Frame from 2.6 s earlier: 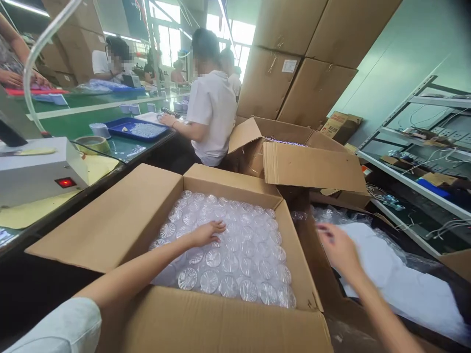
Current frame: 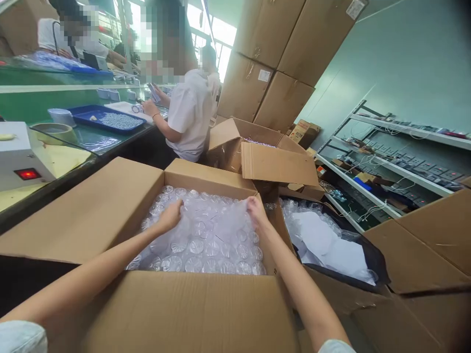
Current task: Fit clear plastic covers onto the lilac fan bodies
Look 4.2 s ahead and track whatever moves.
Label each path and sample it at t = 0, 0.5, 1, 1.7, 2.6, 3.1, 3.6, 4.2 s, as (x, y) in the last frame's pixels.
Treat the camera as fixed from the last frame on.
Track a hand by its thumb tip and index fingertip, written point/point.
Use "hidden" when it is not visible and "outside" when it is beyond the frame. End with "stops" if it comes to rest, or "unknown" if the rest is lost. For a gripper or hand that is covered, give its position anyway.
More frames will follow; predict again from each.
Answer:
bunch of clear plastic bags: (174, 229) (182, 198) (156, 229) (153, 227) (174, 216) (163, 253) (156, 253) (150, 253)
bunch of clear plastic bags: (235, 220) (245, 242) (244, 235) (252, 222) (258, 243) (261, 230) (253, 243) (262, 221)
left hand: (189, 212)/(187, 208) (190, 175)/(187, 180) (178, 225)/(179, 219) (178, 212)/(177, 208) (183, 192)/(181, 196) (180, 250)/(189, 247) unknown
right hand: (245, 197)/(244, 195) (237, 230)/(236, 226) (239, 218)/(240, 216) (255, 199)/(255, 198) (246, 226)/(246, 224) (257, 207)/(258, 206) (246, 224)/(248, 221) (257, 200)/(260, 201)

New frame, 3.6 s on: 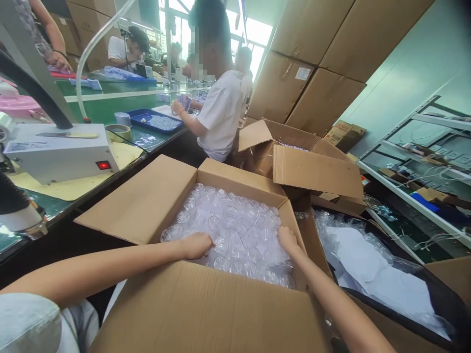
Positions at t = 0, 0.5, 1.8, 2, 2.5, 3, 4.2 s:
bunch of clear plastic bags: (188, 245) (182, 244) (191, 246) (190, 240) (203, 228) (166, 235) (176, 235)
bunch of clear plastic bags: (278, 251) (291, 230) (259, 249) (262, 247) (265, 254) (266, 276) (277, 272)
right hand: (272, 230)/(274, 228) (287, 208)/(289, 208) (244, 224)/(246, 226) (254, 216)/(256, 219) (246, 231)/(249, 231) (231, 260)/(233, 259) (249, 245)/(244, 238)

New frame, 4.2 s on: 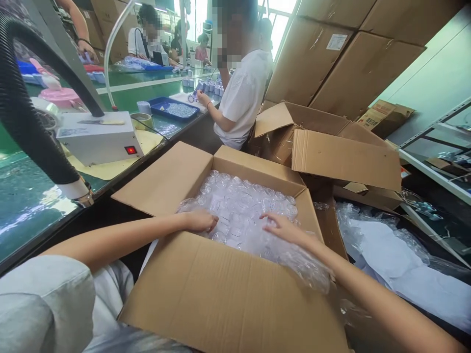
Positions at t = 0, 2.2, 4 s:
left hand: (213, 233)/(210, 232) (272, 258)/(268, 243) (276, 239)/(273, 233)
right hand: (263, 229)/(258, 222) (327, 241)/(327, 237) (292, 223)/(293, 228)

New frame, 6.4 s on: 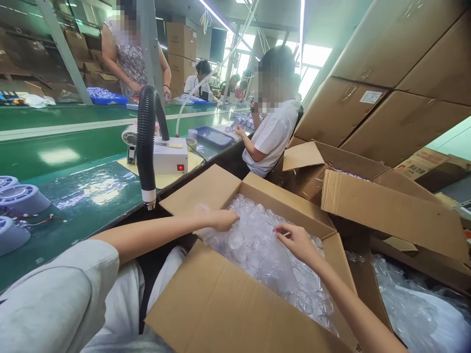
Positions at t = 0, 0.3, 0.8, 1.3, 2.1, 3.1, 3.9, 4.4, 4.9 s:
bunch of clear plastic bags: (224, 238) (215, 240) (225, 243) (230, 235) (203, 242) (213, 224) (224, 223) (227, 216) (233, 213)
left hand: (235, 228)/(235, 223) (229, 233)/(229, 227) (234, 230)/(234, 225) (245, 219)/(241, 218) (213, 227)/(215, 222) (225, 208)/(227, 204) (236, 209)/(231, 211) (244, 209)/(244, 200) (242, 196)/(237, 200)
right hand: (277, 233)/(274, 236) (268, 236)/(265, 238) (243, 231)/(241, 229) (240, 211)/(239, 214) (224, 214)/(225, 213) (234, 196)/(235, 195) (246, 201)/(247, 200) (243, 199)/(244, 199) (254, 204)/(254, 204)

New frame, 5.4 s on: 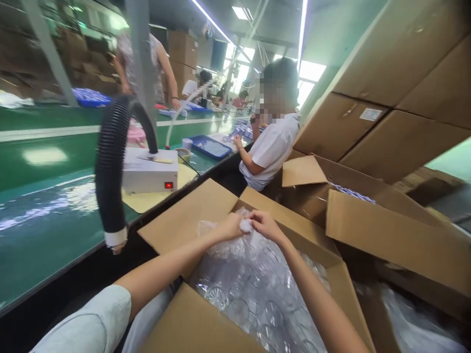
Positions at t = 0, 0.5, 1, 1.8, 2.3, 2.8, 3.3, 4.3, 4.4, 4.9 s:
bunch of clear plastic bags: (234, 245) (237, 235) (243, 231) (257, 233) (266, 248) (265, 230) (280, 253) (284, 256) (285, 250) (261, 236)
left hand: (250, 233)/(247, 224) (247, 213)/(242, 216) (257, 213)/(254, 211) (267, 215)/(262, 214) (281, 243)/(277, 233) (273, 212)/(270, 210) (294, 246)/(289, 236) (299, 248)/(293, 239) (299, 243)/(292, 239) (271, 223)/(266, 224)
right hand: (249, 219)/(249, 219) (262, 235)/(264, 233) (267, 232)/(267, 230) (277, 236)/(276, 232) (275, 233)/(275, 231) (288, 249)/(289, 246) (286, 233)/(285, 231) (295, 236)/(295, 233) (298, 237)/(298, 233) (312, 272)/(312, 269)

